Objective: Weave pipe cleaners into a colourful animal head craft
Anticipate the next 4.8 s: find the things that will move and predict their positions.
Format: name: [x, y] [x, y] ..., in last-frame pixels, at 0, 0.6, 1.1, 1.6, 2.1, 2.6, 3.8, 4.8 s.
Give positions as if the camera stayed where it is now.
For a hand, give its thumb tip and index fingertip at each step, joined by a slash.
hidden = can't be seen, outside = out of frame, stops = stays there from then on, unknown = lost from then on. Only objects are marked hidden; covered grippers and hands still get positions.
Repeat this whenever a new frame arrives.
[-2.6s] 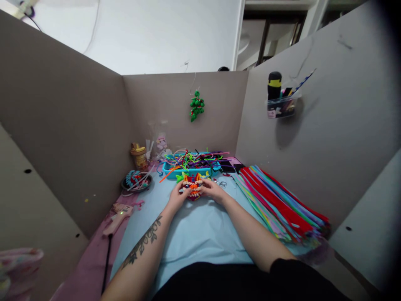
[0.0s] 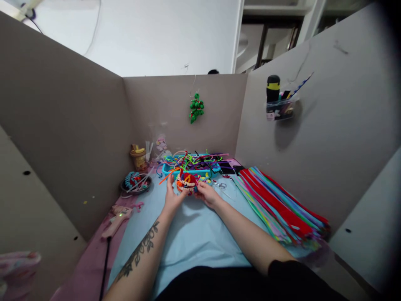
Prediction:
orange, red and white pipe cleaner animal head: [187, 182] [182, 185] [183, 185] [184, 185] [198, 180] [198, 181] [183, 184] [185, 185]
left hand: [188, 190]/[172, 174] [187, 190]/[175, 175] [188, 191]/[176, 176] [191, 193]/[176, 175] [190, 193]/[183, 177] [196, 197]/[191, 183] [188, 187]/[173, 176] [191, 192]/[176, 176]
right hand: [195, 185]/[196, 188] [192, 187]/[195, 193] [192, 188]/[195, 193] [192, 187]/[194, 192] [205, 179]/[201, 183] [204, 179]/[201, 186] [196, 184]/[198, 191] [194, 185]/[195, 189]

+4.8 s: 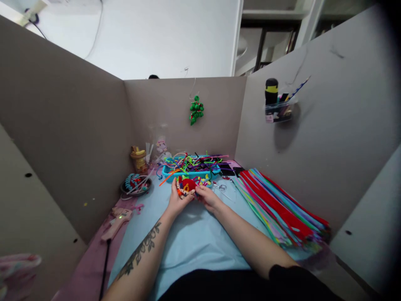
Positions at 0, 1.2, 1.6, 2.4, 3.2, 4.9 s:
left hand: [191, 194]/[176, 177] [186, 191]/[178, 178] [189, 191]/[171, 177] [187, 190]/[173, 177] [191, 194]/[175, 176] [197, 200]/[185, 185]

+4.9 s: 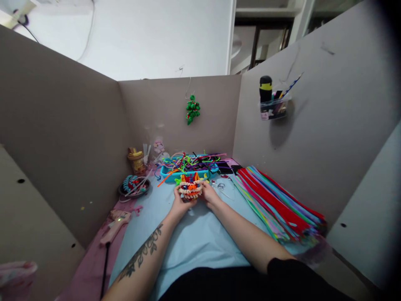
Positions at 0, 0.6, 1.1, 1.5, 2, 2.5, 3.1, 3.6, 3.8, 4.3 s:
left hand: [196, 200]/[183, 185] [190, 195]/[179, 183] [191, 196]/[181, 180] [192, 197]/[183, 180] [188, 194]/[172, 179] [185, 191]/[176, 181] [177, 185]/[183, 184] [179, 188]/[184, 186] [182, 192]/[183, 186] [182, 197]/[183, 186]
right hand: [196, 184]/[195, 184] [199, 181]/[196, 178] [199, 183]/[198, 181] [196, 187]/[196, 180] [194, 188]/[197, 176] [192, 187]/[197, 173] [197, 183]/[195, 176] [197, 186]/[194, 181] [197, 192]/[193, 186] [193, 198]/[190, 186]

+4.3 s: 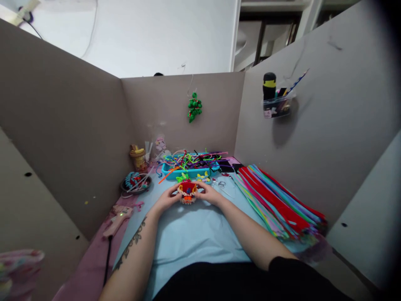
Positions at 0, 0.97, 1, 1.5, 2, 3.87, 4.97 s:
orange, red and white pipe cleaner animal head: [188, 192] [187, 189] [187, 189] [186, 191] [185, 192] [161, 183] [160, 180]
rainbow striped woven pipe cleaner cup: hidden hidden hidden hidden hidden [200, 176] [194, 182]
right hand: [194, 195]/[191, 184] [194, 185]/[189, 179] [194, 185]/[189, 179] [192, 188]/[191, 181] [190, 188]/[190, 188] [206, 176]/[208, 178] [201, 180]/[204, 182]

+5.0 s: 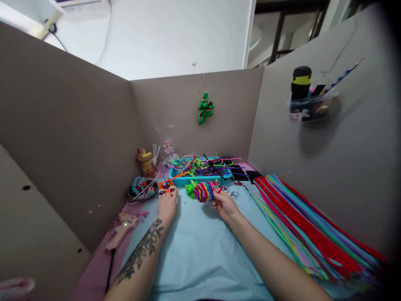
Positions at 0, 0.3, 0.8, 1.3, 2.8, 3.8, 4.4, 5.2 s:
rainbow striped woven pipe cleaner cup: [204, 192] [204, 193] [204, 194] [195, 195] [196, 207] [191, 204] stops
left hand: [172, 199]/[176, 191] [172, 200]/[176, 192] [178, 197]/[180, 191] [194, 200]/[189, 188] [192, 207]/[191, 203] [190, 203]/[190, 205] stops
right hand: [212, 191]/[215, 193] [212, 192]/[215, 193] [211, 192]/[214, 193] [204, 200]/[204, 193] [202, 207]/[199, 207] [204, 149]/[204, 151] [203, 157]/[204, 156] [182, 120]/[180, 121]

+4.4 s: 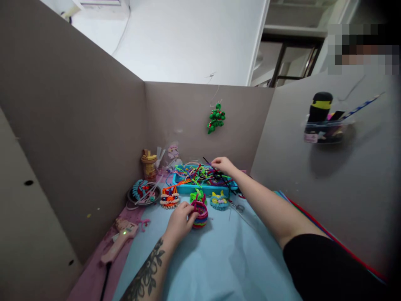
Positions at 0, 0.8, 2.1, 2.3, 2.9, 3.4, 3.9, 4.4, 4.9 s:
rainbow striped woven pipe cleaner cup: [199, 216] [200, 215] [202, 214] [201, 213] [199, 214] [201, 212] [202, 210] stops
single red pipe cleaner: hidden [177, 128] [253, 235] [259, 240] [266, 251] [268, 248] [260, 245] [258, 247] [257, 249]
left hand: [197, 212]/[197, 214] [198, 214]/[199, 215] [200, 215]/[203, 219] [202, 220]/[204, 225] [191, 212]/[195, 206] [197, 216]/[199, 216] [201, 220]/[205, 217] [201, 217]/[205, 217] [201, 216]/[203, 215]
right hand: [211, 164]/[212, 164] [195, 125]/[193, 125] [211, 222]/[208, 228] [210, 224]/[203, 220] [209, 224]/[206, 225] [213, 215]/[210, 217] [207, 220]/[203, 220] [209, 218]/[206, 221] [208, 218]/[208, 221]

